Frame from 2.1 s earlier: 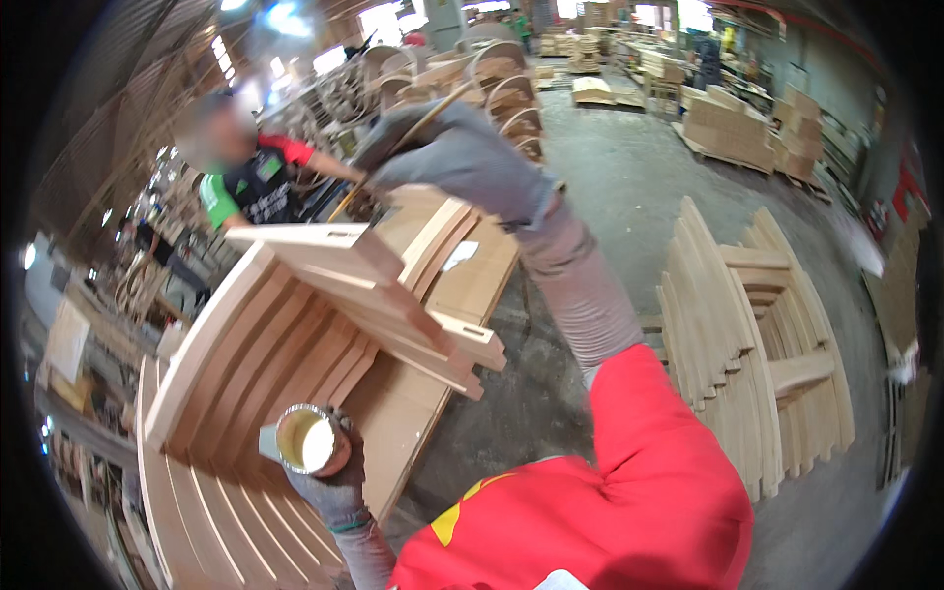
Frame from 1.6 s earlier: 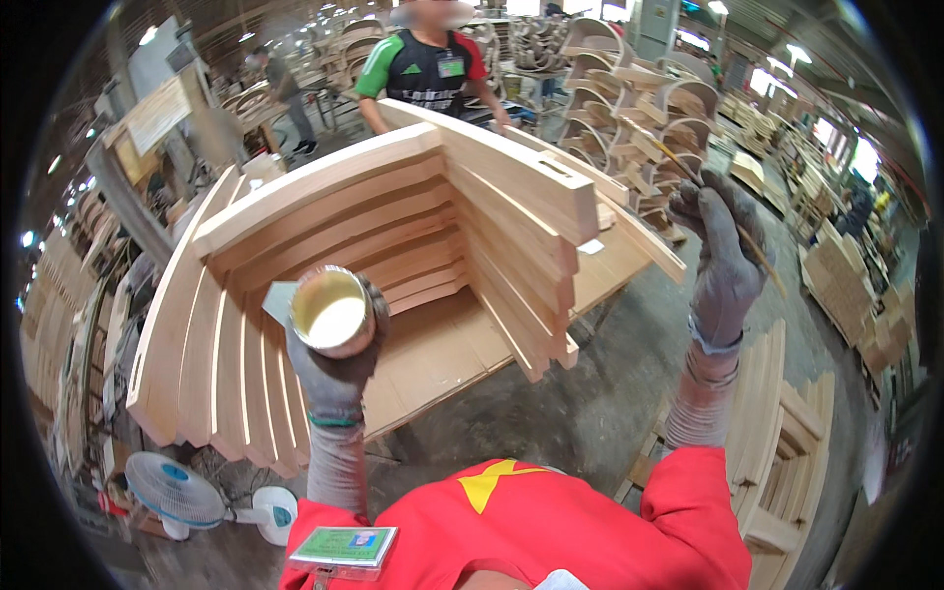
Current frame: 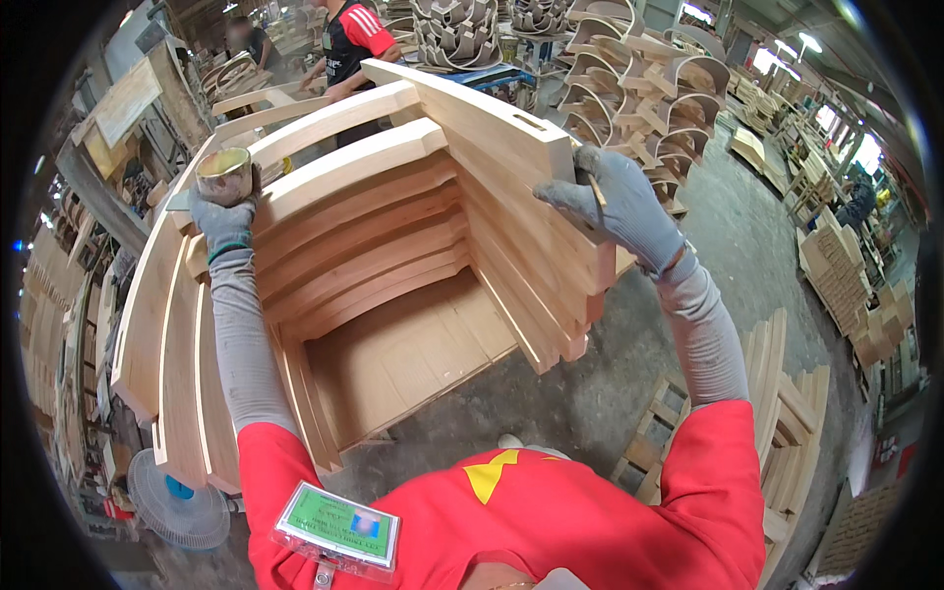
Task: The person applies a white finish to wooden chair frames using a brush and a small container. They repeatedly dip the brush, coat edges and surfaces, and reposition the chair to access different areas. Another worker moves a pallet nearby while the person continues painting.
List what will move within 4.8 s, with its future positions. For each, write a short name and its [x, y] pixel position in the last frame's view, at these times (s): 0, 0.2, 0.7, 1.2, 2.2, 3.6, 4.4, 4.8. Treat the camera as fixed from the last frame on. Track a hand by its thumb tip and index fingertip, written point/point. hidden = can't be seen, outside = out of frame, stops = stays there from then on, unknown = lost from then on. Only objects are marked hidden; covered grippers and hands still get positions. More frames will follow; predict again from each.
small cup of white finish: [224, 176] [224, 163] [367, 318] [427, 388] [428, 354] [405, 352] [391, 358] [378, 367]
thin wooden brush: [596, 192] [578, 175] [677, 263] [527, 405] [535, 461] [625, 109] [585, 130] [585, 119]
H-shaped wooden chair frame: [330, 119] [326, 114] [280, 134] stops
left hand: [197, 174]/[213, 154] [198, 163]/[215, 143] [308, 312]/[349, 276] [368, 379]/[400, 330] [358, 357]/[396, 309] [356, 345]/[389, 320] [343, 352]/[379, 325] [336, 360]/[367, 333]
right hand: [541, 203]/[569, 174] [528, 181]/[550, 166] [684, 259]/[671, 233] [523, 424]/[521, 402] [515, 463]/[524, 446] [593, 99]/[606, 117] [564, 120]/[585, 136] [561, 124]/[581, 132]

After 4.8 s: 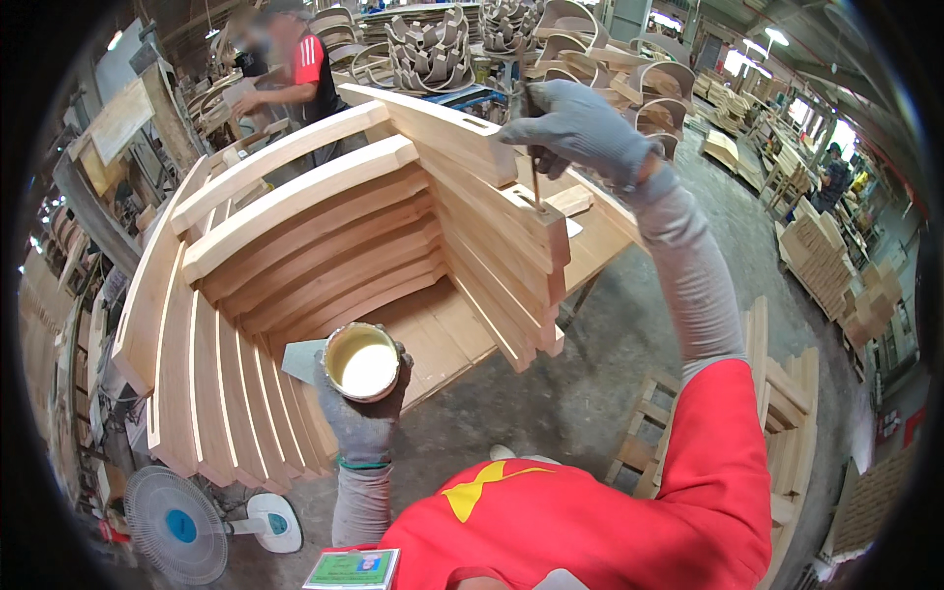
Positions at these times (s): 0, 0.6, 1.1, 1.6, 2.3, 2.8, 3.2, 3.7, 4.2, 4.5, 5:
small cup of white finish: [361, 363] [341, 383] [291, 459] [273, 529] [253, 531] [251, 521] [250, 544] [255, 566] [255, 571] [250, 574] [256, 568]
thin wooden brush: [529, 125] [611, 179] [335, 353] [292, 491] [313, 481] [266, 475] [119, 355] [114, 352] [97, 351] [99, 356] [101, 362]
left hand: [323, 357]/[350, 332] [296, 382]/[330, 346] [250, 484]/[259, 435] [243, 565]/[232, 512] [245, 574]/[223, 523] [240, 560]/[225, 513] [249, 550]/[224, 524] [251, 586]/[232, 550] stops
right hand: [508, 132]/[529, 138] [615, 197]/[600, 176] [340, 347]/[329, 333] [311, 504]/[285, 489] [322, 486]/[307, 479] [264, 479]/[259, 470] [91, 332]/[101, 329] [85, 343]/[98, 334] [82, 362]/[93, 354] [85, 368]/[95, 359] [99, 383]/[105, 371]

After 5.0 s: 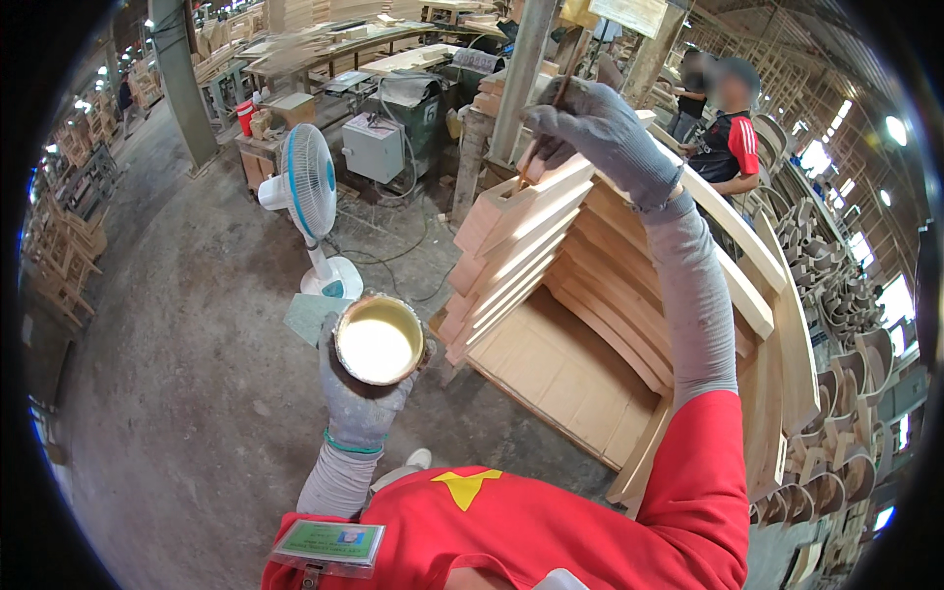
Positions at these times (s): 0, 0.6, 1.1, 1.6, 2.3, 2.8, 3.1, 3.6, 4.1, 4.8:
small cup of white finish: [378, 342] [378, 346] [377, 372] [498, 395] [570, 376] [552, 342] [546, 343] [558, 356] stops
thin wooden brush: [553, 112] [566, 108] [579, 129] [634, 404] [690, 390] [605, 405] [581, 375] [585, 389] stops
left hand: [335, 331]/[371, 303] [335, 334]/[373, 305] [341, 345]/[377, 316] [476, 364]/[487, 331] [544, 344]/[570, 353] [525, 343]/[534, 326] [526, 337]/[530, 323] [503, 369]/[514, 352] [512, 394]/[520, 391] [594, 548]/[596, 546]
right hand: [535, 113]/[535, 115] [549, 105]/[542, 104] [581, 109]/[572, 106] [596, 371]/[615, 352] [688, 405]/[685, 403] [599, 415]/[606, 406] [574, 382]/[575, 379] [572, 428]/[562, 422] [461, 588]/outside outside

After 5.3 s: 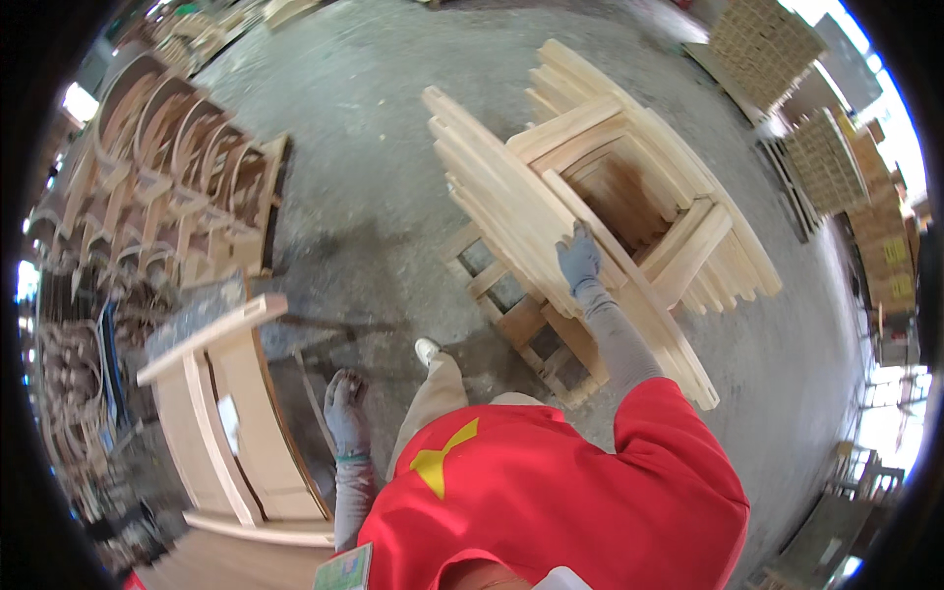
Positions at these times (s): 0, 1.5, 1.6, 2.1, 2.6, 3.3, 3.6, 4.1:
H-shaped wooden chair frame: [690, 255] [532, 104] [504, 92] outside [150, 205] [211, 444] [212, 444] [194, 423]
left hand: [344, 383]/[343, 372] [260, 166]/[252, 162] [248, 158]/[237, 152] [180, 232]/[174, 240] [249, 436]/[256, 413] [377, 536]/[375, 552] [372, 538]/[368, 548] [357, 540]/[360, 547]
right hand: [560, 246]/[578, 226] [526, 91]/[523, 102] [501, 77]/[499, 88] [349, 9]/[348, 10] [191, 147]/[184, 156] [200, 435]/[203, 426] [189, 444]/[191, 443] [220, 242]/[221, 250]

